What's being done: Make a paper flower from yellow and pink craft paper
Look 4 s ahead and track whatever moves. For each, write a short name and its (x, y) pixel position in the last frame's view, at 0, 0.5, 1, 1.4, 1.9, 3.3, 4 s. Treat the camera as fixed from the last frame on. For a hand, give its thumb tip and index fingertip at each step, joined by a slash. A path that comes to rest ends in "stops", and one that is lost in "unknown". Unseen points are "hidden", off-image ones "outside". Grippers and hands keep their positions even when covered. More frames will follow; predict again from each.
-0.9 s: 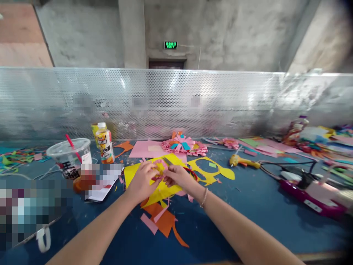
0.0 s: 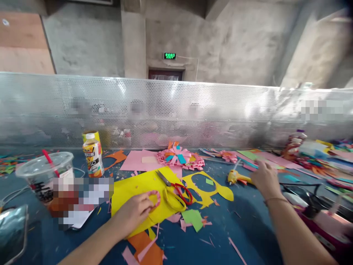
yellow hot glue gun: (239, 177) (226, 170) (212, 161) (194, 174) (185, 179) (178, 185) (181, 182)
left hand: (150, 206)/(156, 207) (148, 199)/(151, 198) (151, 198)/(152, 200) (154, 196)/(154, 196) (158, 201)/(159, 201) stops

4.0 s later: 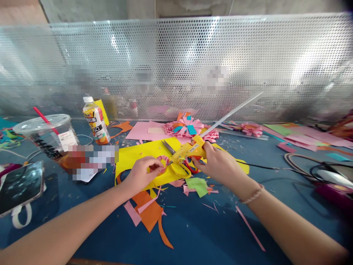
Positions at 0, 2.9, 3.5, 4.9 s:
pink folded paper ring: (161, 163) (156, 172) (152, 167) (151, 166)
yellow hot glue gun: (189, 150) (255, 157) stops
scissors with red and yellow handles: (176, 156) (170, 144) (161, 145) (167, 143)
left hand: (162, 167)/(164, 168) (152, 175)/(150, 164) stops
right hand: (194, 157)/(201, 148) (174, 148)/(170, 147) (159, 153)/(163, 147) (162, 147)/(163, 146)

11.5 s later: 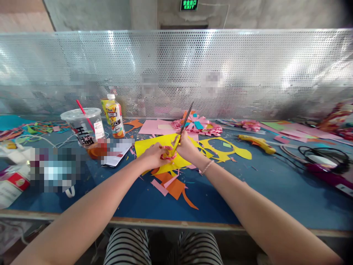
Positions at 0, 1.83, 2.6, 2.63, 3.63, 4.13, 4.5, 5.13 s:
scissors with red and yellow handles: (180, 134) (175, 134) (173, 133) (173, 133) (173, 133) (172, 135) (169, 137) (177, 133)
right hand: (175, 144)/(177, 136) (173, 146)/(176, 141) (172, 145)/(178, 139) (172, 145)/(178, 140) (172, 146)/(176, 141) (171, 147)/(174, 142) (170, 148)/(172, 143) (173, 144)/(178, 139)

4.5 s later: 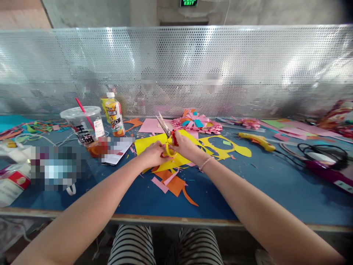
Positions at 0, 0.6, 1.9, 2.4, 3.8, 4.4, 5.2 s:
scissors with red and yellow handles: (169, 135) (176, 131) (183, 127) (183, 128) (179, 129) (180, 128) (182, 127)
left hand: (171, 158)/(167, 157) (166, 155)/(170, 155) (160, 154)/(168, 157) (162, 154)/(168, 157) (164, 156)/(177, 153) (164, 160)/(177, 157) (164, 155)/(171, 153)
right hand: (170, 146)/(172, 141) (173, 142)/(178, 137) (179, 137)/(184, 133) (180, 138)/(183, 132) (178, 140)/(181, 135) (179, 140)/(181, 135) (180, 138)/(183, 133)

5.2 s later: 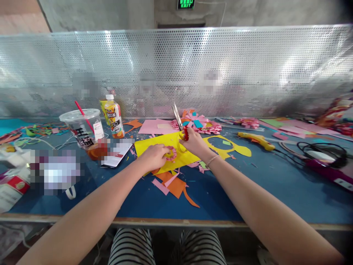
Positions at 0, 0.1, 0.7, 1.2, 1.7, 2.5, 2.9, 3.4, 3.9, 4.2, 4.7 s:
left hand: (164, 156)/(171, 154) (166, 157)/(174, 154) (168, 161)/(177, 158) (167, 160)/(175, 159) (166, 159)/(176, 153) (166, 159)/(176, 159) (166, 160)/(175, 160) (167, 160)/(175, 159) (167, 156)/(174, 155) (165, 149)/(168, 144) (163, 154)/(168, 147)

